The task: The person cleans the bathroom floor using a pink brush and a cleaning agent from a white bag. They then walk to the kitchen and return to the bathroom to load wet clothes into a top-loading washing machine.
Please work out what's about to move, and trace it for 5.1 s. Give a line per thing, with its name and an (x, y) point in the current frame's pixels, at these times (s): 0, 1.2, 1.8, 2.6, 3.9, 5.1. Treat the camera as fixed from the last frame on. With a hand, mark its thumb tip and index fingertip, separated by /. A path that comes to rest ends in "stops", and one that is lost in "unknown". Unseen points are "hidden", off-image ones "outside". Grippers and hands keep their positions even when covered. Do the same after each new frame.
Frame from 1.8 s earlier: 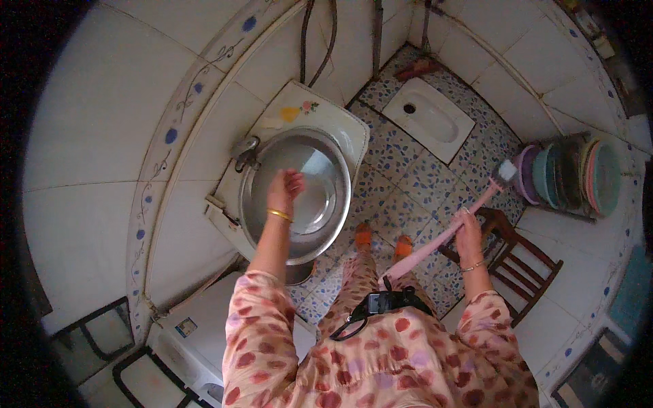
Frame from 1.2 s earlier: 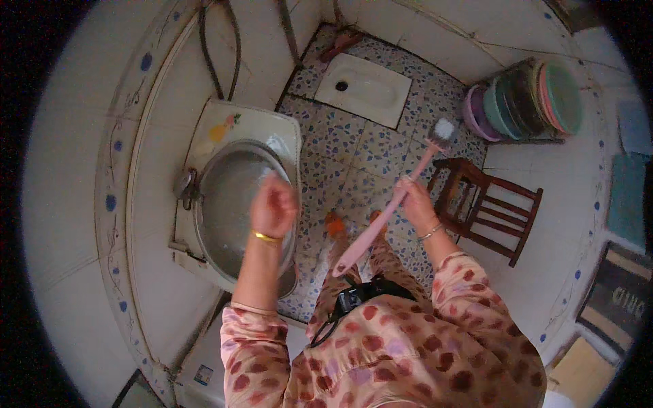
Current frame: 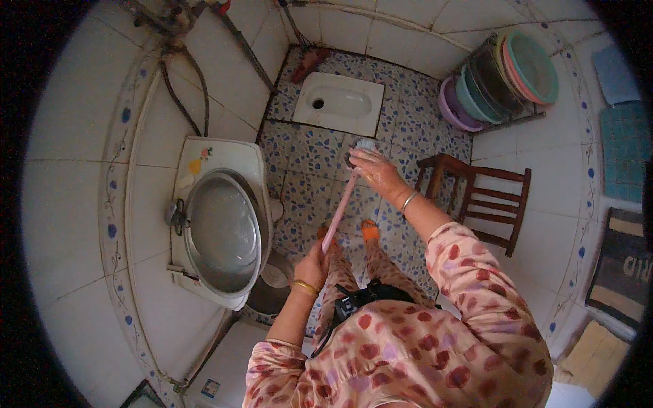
pink long-handled scrub brush: (346, 198) (341, 209) (325, 219) (320, 287) (336, 300) (346, 322)
left hand: (328, 257)/(319, 244) (329, 263)/(321, 253) (340, 267)/(334, 264) (335, 294)/(339, 294) (353, 306)/(357, 299) (356, 321)/(354, 314)
right hand: (362, 167)/(357, 158) (357, 175)/(353, 159) (348, 185)/(345, 173) (351, 272)/(342, 270) (235, 233)/(227, 231) (365, 321)/(357, 314)

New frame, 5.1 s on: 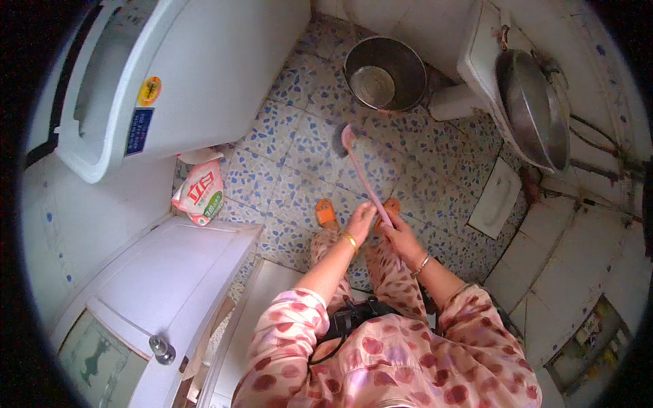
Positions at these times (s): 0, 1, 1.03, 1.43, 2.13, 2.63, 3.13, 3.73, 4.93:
pink long-handled scrub brush: (371, 192) (374, 186) (379, 184) (376, 167) (372, 195) (361, 193) (381, 169) (376, 167) (341, 146)
left hand: (374, 208)/(373, 203) (370, 236)/(373, 235) (371, 236)/(374, 234) (378, 234)/(381, 233) (376, 232)/(379, 230) (375, 229)/(379, 228) (373, 227)/(377, 226) (372, 226)/(376, 226) (366, 224)/(371, 223)
right hand: (382, 226)/(383, 211) (398, 211)/(400, 203) (406, 207)/(407, 199) (395, 199)/(396, 193) (400, 204)/(398, 196) (385, 210)/(388, 203) (393, 185)/(395, 177) (394, 181)/(391, 171) (353, 154)/(361, 157)

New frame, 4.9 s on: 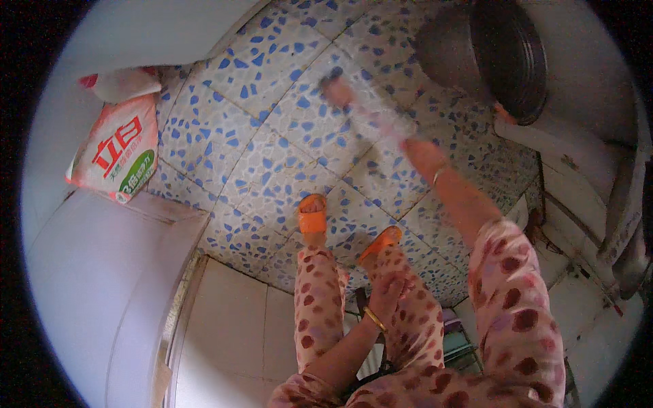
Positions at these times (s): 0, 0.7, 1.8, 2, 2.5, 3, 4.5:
pink long-handled scrub brush: (377, 123) (332, 87) (342, 42) (309, 59) (337, 99) (220, 119) (191, 151)
left hand: (399, 280)/(405, 276) (383, 280)/(391, 276) (376, 272)/(387, 265) (373, 270)/(385, 263) (381, 260)/(393, 250) (354, 256)/(365, 244) (329, 257)/(338, 242)
right hand: (398, 146)/(404, 152) (348, 124)/(347, 119) (345, 69)/(348, 68) (326, 74)/(329, 69) (367, 131)/(356, 106) (254, 137)/(242, 121) (212, 155)/(220, 145)

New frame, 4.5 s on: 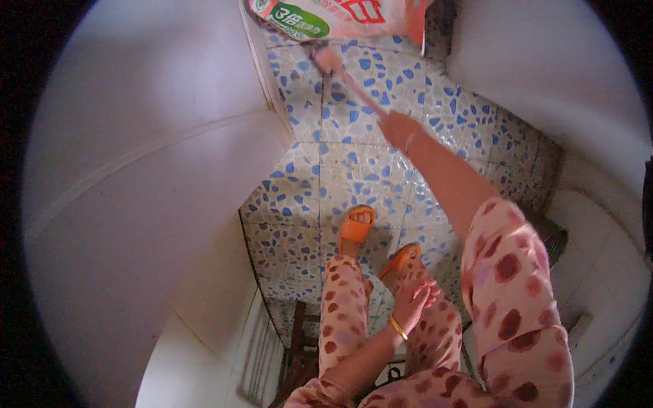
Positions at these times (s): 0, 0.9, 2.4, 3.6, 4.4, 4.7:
pink long-handled scrub brush: (367, 100) (415, 88) (410, 145) (450, 120) (431, 123) (473, 135)
right hand: (382, 128)/(390, 129) (428, 118)/(421, 106) (443, 177)/(446, 175) (453, 152)/(451, 133) (443, 150)/(442, 134) (486, 168)/(482, 151)

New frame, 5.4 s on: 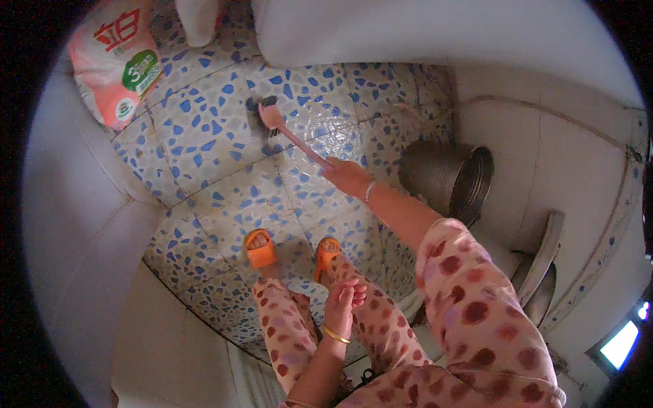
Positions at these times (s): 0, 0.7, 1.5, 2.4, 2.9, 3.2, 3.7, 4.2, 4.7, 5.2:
pink long-handled scrub brush: (308, 151) (410, 135) (429, 129) (365, 147) (433, 127) (422, 123) (459, 116) (451, 116) (471, 130) (385, 139)
left hand: (349, 287)/(355, 281) (362, 286)/(368, 284) (375, 281)/(380, 279) (372, 277)/(375, 276) (372, 279)/(375, 278) (373, 276)/(376, 274) (366, 278)/(370, 278) (373, 278)/(376, 276) stops
right hand: (330, 177)/(331, 165) (414, 156)/(414, 150) (427, 153)/(426, 144) (378, 176)/(379, 158) (427, 152)/(428, 140) (421, 143)/(421, 127) (451, 130)/(452, 129) (452, 138)/(450, 126) (470, 148)/(470, 132) (415, 169)/(408, 148)

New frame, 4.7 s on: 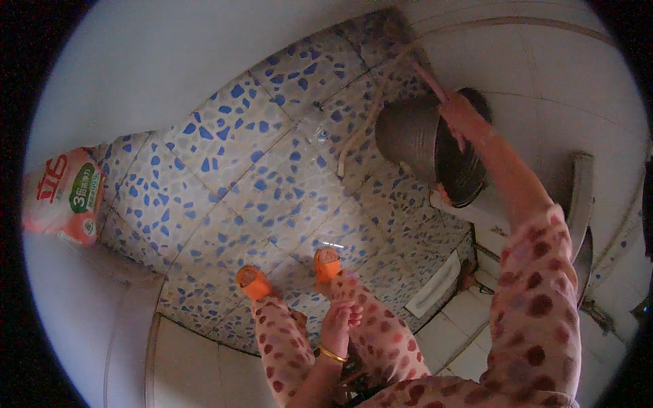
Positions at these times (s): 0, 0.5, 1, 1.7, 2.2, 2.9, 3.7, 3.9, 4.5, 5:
pink long-handled scrub brush: (428, 80) (317, 140) (330, 125) (429, 146) (390, 146) (384, 140) (299, 193) (365, 121) (310, 133) (320, 145)
beige drain hose: (439, 31) (439, 31) (439, 31) (467, 108) (404, 86) stops
right hand: (435, 105)/(427, 83) (368, 161)/(352, 137) (371, 150)/(354, 128) (424, 162)/(425, 152) (406, 185)/(406, 180) (392, 186)/(391, 178) (352, 205)/(348, 195) (381, 170)/(381, 164) (336, 166)/(338, 157) (344, 177)/(345, 171)

